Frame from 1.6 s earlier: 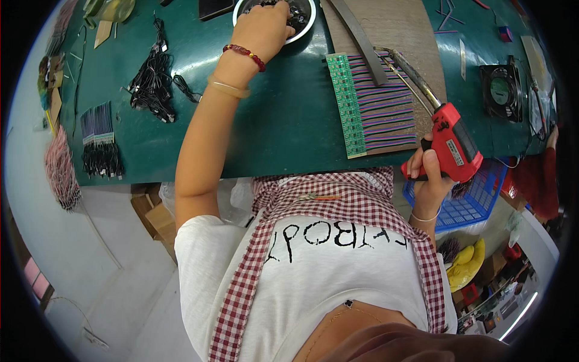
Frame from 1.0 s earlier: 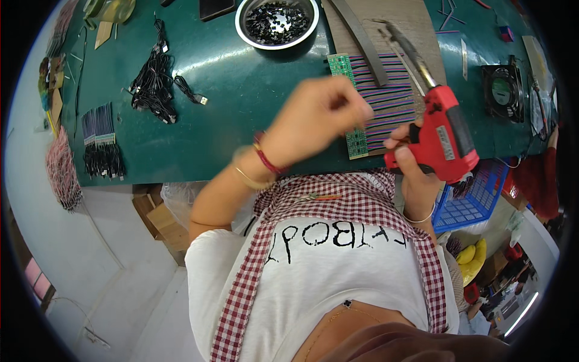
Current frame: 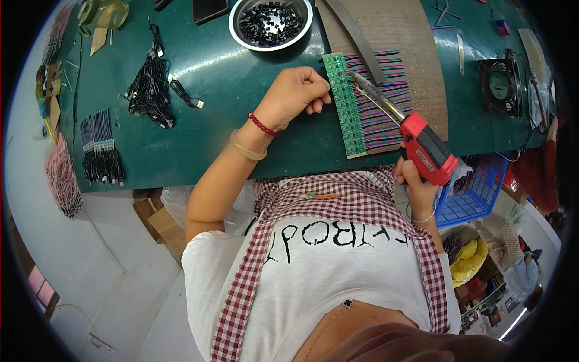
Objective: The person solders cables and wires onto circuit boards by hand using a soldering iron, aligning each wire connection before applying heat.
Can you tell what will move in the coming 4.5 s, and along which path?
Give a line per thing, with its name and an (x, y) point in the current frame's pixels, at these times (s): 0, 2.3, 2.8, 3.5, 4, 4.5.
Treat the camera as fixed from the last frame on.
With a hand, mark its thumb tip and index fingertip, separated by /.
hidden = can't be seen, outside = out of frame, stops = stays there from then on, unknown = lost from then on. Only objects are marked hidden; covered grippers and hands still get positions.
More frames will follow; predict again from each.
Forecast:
red soldering gun: (422, 143) (412, 146) (420, 146) hidden (529, 157) (523, 188)
left hand: (328, 85)/(325, 90) (325, 85)/(324, 89) (325, 85)/(323, 90) (272, 25)/(266, 25) (263, 15)/(258, 19) (318, 83)/(326, 86)
right hand: (403, 162)/(405, 142) (396, 165)/(398, 147) (401, 164)/(403, 146) (550, 228)/(553, 206) (524, 156)/(519, 157) (512, 176)/(510, 167)

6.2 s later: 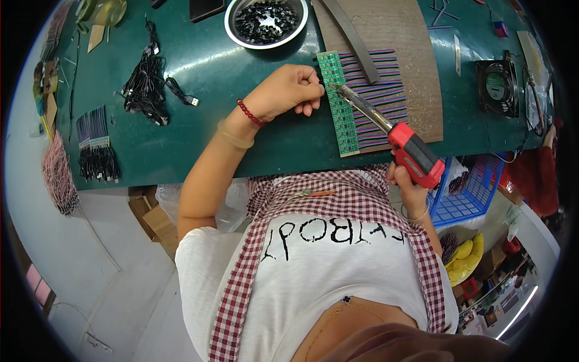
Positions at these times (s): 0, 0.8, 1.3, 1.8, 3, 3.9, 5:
red soldering gun: (411, 150) (410, 151) (410, 149) (413, 151) (452, 148) (393, 134) (410, 157)
small black component: hidden hidden hidden hidden hidden (357, 152) (327, 96)
left hand: (325, 90)/(316, 95) (325, 88)/(317, 95) (325, 89)/(317, 95) (324, 88)/(317, 94) (271, 14)/(271, 11) (349, 147)/(347, 148) (328, 96)/(320, 103)
right hand: (394, 167)/(393, 150) (392, 169)/(391, 154) (394, 166)/(391, 153) (396, 169)/(393, 150) (436, 162)/(428, 138) (363, 156)/(370, 142) (394, 174)/(391, 171)

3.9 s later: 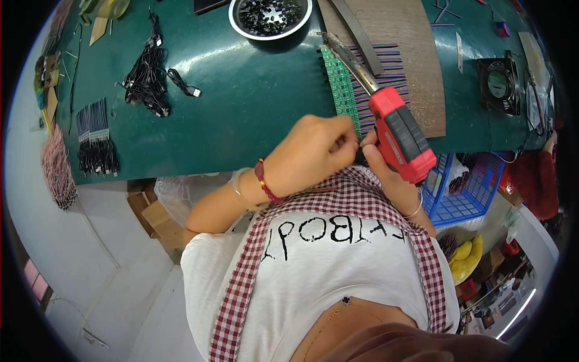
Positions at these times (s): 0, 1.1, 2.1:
red soldering gun: (395, 127) (412, 152) (422, 156)
small black component: (359, 145) (329, 89) (330, 88)
left hand: (352, 139)/(350, 141) (330, 89)/(322, 96) (329, 90)/(321, 95)
right hand: (366, 150)/(372, 135) (396, 169)/(393, 166) (401, 173)/(400, 150)

